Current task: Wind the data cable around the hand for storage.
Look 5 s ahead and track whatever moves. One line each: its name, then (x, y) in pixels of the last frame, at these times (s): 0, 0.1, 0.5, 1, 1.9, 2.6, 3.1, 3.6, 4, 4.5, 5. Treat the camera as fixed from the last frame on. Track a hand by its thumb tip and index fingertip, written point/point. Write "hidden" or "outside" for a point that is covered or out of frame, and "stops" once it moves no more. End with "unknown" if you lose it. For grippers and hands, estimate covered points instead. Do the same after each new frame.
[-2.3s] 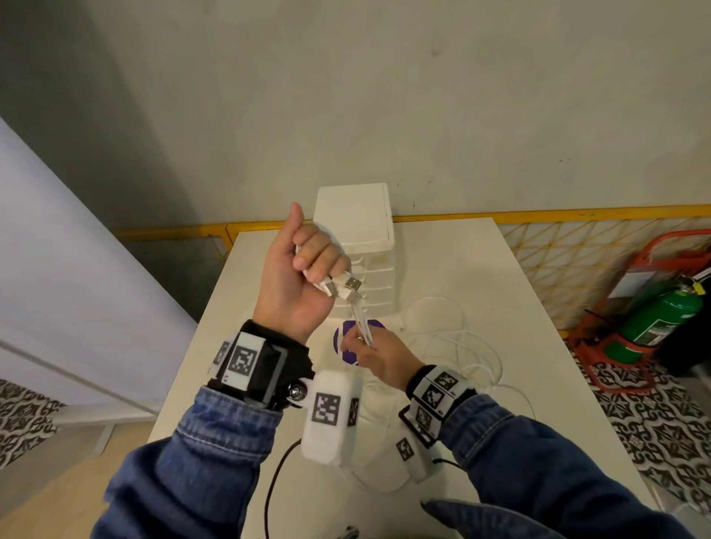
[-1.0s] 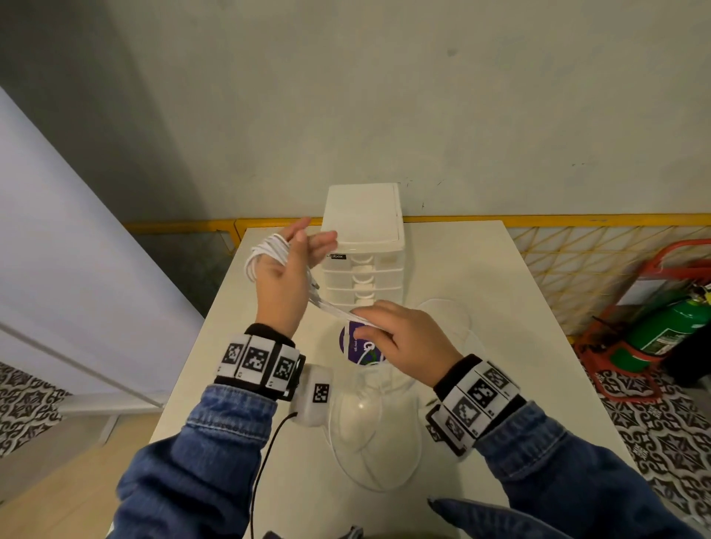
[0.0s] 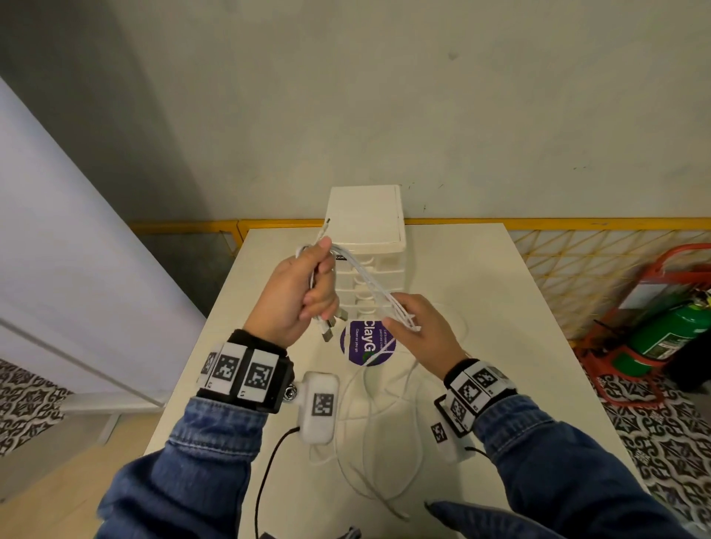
bunch of white data cables: (355, 267) (355, 270) (357, 271) (356, 274) (363, 298) (354, 285) (347, 294) (358, 300) (371, 301) (348, 284) (303, 282)
left hand: (324, 238)/(326, 270) (310, 235)/(314, 265) (292, 237)/(299, 266) (252, 235)/(260, 261) (324, 239)/(334, 267) (231, 236)/(242, 256) (244, 236)/(257, 257) (354, 259)/(362, 290) (403, 325)/(377, 350) (267, 217)/(311, 239) (233, 212)/(266, 229)
right hand: (384, 320)/(384, 302) (394, 314)/(399, 290) (409, 304)/(422, 289) (441, 296)/(435, 296) (417, 296)/(409, 273) (466, 306)/(458, 312) (477, 357)/(472, 353) (358, 307)/(371, 238) (388, 256)/(379, 250) (357, 324)/(354, 330) (343, 337)/(343, 339)

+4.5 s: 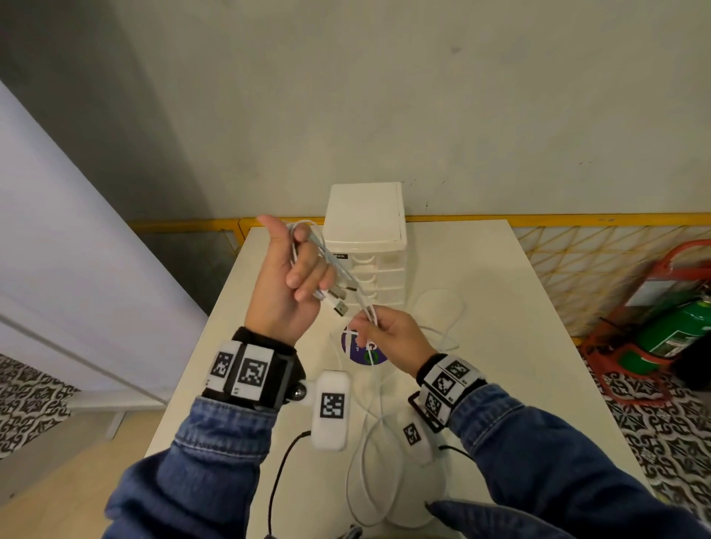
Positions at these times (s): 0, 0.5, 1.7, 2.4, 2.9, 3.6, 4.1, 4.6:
bunch of white data cables: (347, 283) (301, 282) (338, 304) (353, 314) (351, 308) (347, 307) (334, 299) (344, 308)
left hand: (263, 217)/(307, 239) (229, 212)/(262, 229) (328, 276)/(311, 300) (351, 327)/(328, 343) (365, 304)/(361, 324) (349, 309)/(348, 323) (282, 286)/(277, 306) (352, 286)/(349, 300)
right hand: (357, 323)/(354, 330) (342, 337)/(343, 339) (393, 311)/(389, 309) (440, 276)/(433, 279) (423, 295)/(421, 283) (413, 293)/(405, 300) (504, 300)/(486, 302) (373, 320)/(364, 299)

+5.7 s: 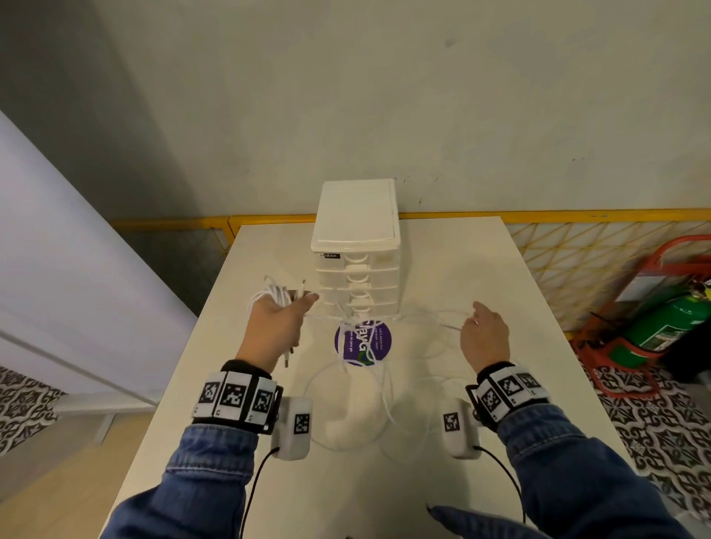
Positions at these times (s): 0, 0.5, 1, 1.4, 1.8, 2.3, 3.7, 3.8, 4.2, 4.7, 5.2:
bunch of white data cables: (333, 320) (334, 307) (337, 312) (353, 343) (341, 340) (331, 330) (338, 328) (337, 329) (314, 303) (264, 301) (301, 291)
left hand: (315, 292)/(301, 319) (350, 296)/(334, 321) (349, 302)/(337, 324) (373, 363)/(357, 365) (343, 353)/(312, 362) (345, 345)/(347, 344) (367, 322)/(350, 340) (354, 319)/(339, 339) (288, 278)/(281, 299) (216, 272)/(214, 292) (265, 270)/(259, 291)
right hand: (472, 320)/(471, 305) (368, 321)/(358, 309) (372, 327)/(368, 332) (425, 253)/(415, 259) (486, 288)/(473, 287) (360, 344)/(350, 346) (361, 304)/(371, 245) (370, 309)/(373, 274) (409, 328)/(400, 293) (447, 321)/(457, 334) (481, 221)/(452, 224)

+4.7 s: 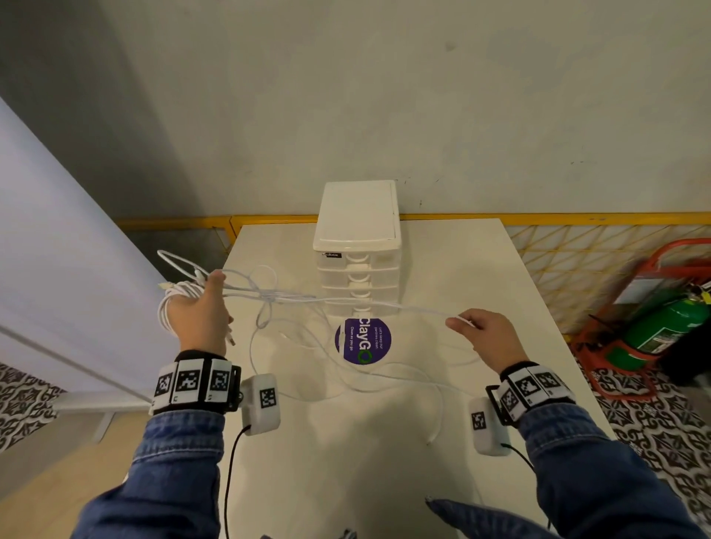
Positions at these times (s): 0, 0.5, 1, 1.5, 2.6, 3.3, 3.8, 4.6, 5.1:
bunch of white data cables: (267, 298) (304, 288) (298, 303) (315, 298) (313, 291) (326, 306) (326, 307) (327, 312) (340, 324)
left hand: (220, 269)/(218, 289) (269, 268)/(262, 288) (283, 272)/(279, 292) (297, 268)/(294, 283) (297, 273)/(307, 273) (349, 329)/(357, 328) (337, 315)/(316, 333) (328, 293)/(320, 307) (373, 336)/(350, 339)
right hand: (446, 320)/(456, 333) (480, 220)/(452, 223) (431, 359)/(436, 384) (410, 298)/(405, 297) (371, 337)/(363, 331) (368, 330)/(367, 292) (385, 304)/(374, 295) (369, 308)/(370, 289) (356, 278)/(349, 280)

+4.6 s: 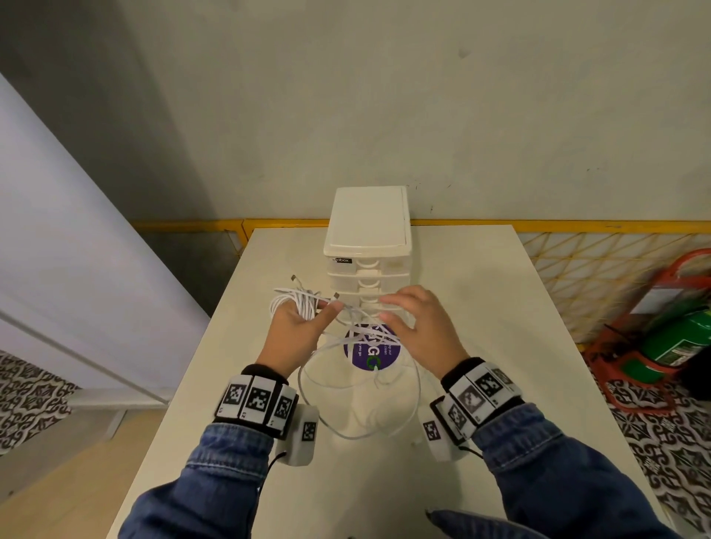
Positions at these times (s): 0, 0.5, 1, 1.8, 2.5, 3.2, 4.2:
bunch of white data cables: (337, 318) (349, 331) (321, 326) (324, 352) (328, 357) (331, 359) (309, 341)
left hand: (339, 299)/(330, 313) (382, 343)/(359, 346) (288, 320)/(283, 332) (310, 341)/(302, 339) (307, 356)/(303, 361) (316, 360)/(308, 365) (307, 332)/(304, 336)
right hand: (379, 315)/(380, 296) (366, 285)/(360, 287) (448, 277)/(449, 277) (455, 343)/(455, 334) (418, 331)/(408, 337) (445, 334)/(438, 343) (367, 340)/(362, 338)

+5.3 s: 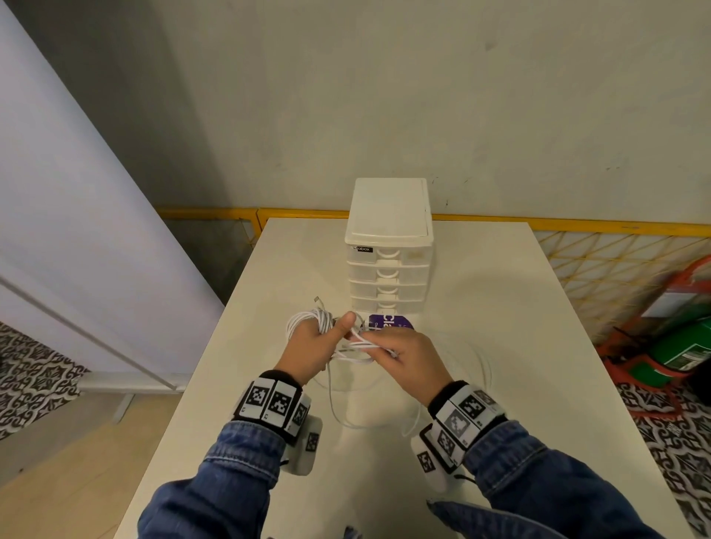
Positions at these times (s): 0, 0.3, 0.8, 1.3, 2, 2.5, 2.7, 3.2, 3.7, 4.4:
bunch of white data cables: (339, 337) (334, 326) (314, 328) (345, 318) (307, 320) (345, 314) (338, 316) (331, 307) (344, 313) (340, 317)
left hand: (351, 312)/(335, 347) (333, 319)/(322, 313) (286, 311)/(280, 332) (354, 315)/(339, 283) (286, 303)/(271, 279) (357, 309)/(348, 279) (335, 307)/(326, 277) (327, 291)/(314, 263) (365, 316)/(359, 288) (353, 328)/(327, 344)
right hand: (366, 344)/(352, 332) (390, 336)/(389, 336) (512, 342)/(499, 331) (431, 310)/(428, 291) (527, 362)/(516, 362) (391, 338)/(384, 303) (407, 335)/(397, 328) (384, 348)/(381, 358) (390, 329)/(381, 320) (385, 323)/(380, 302)

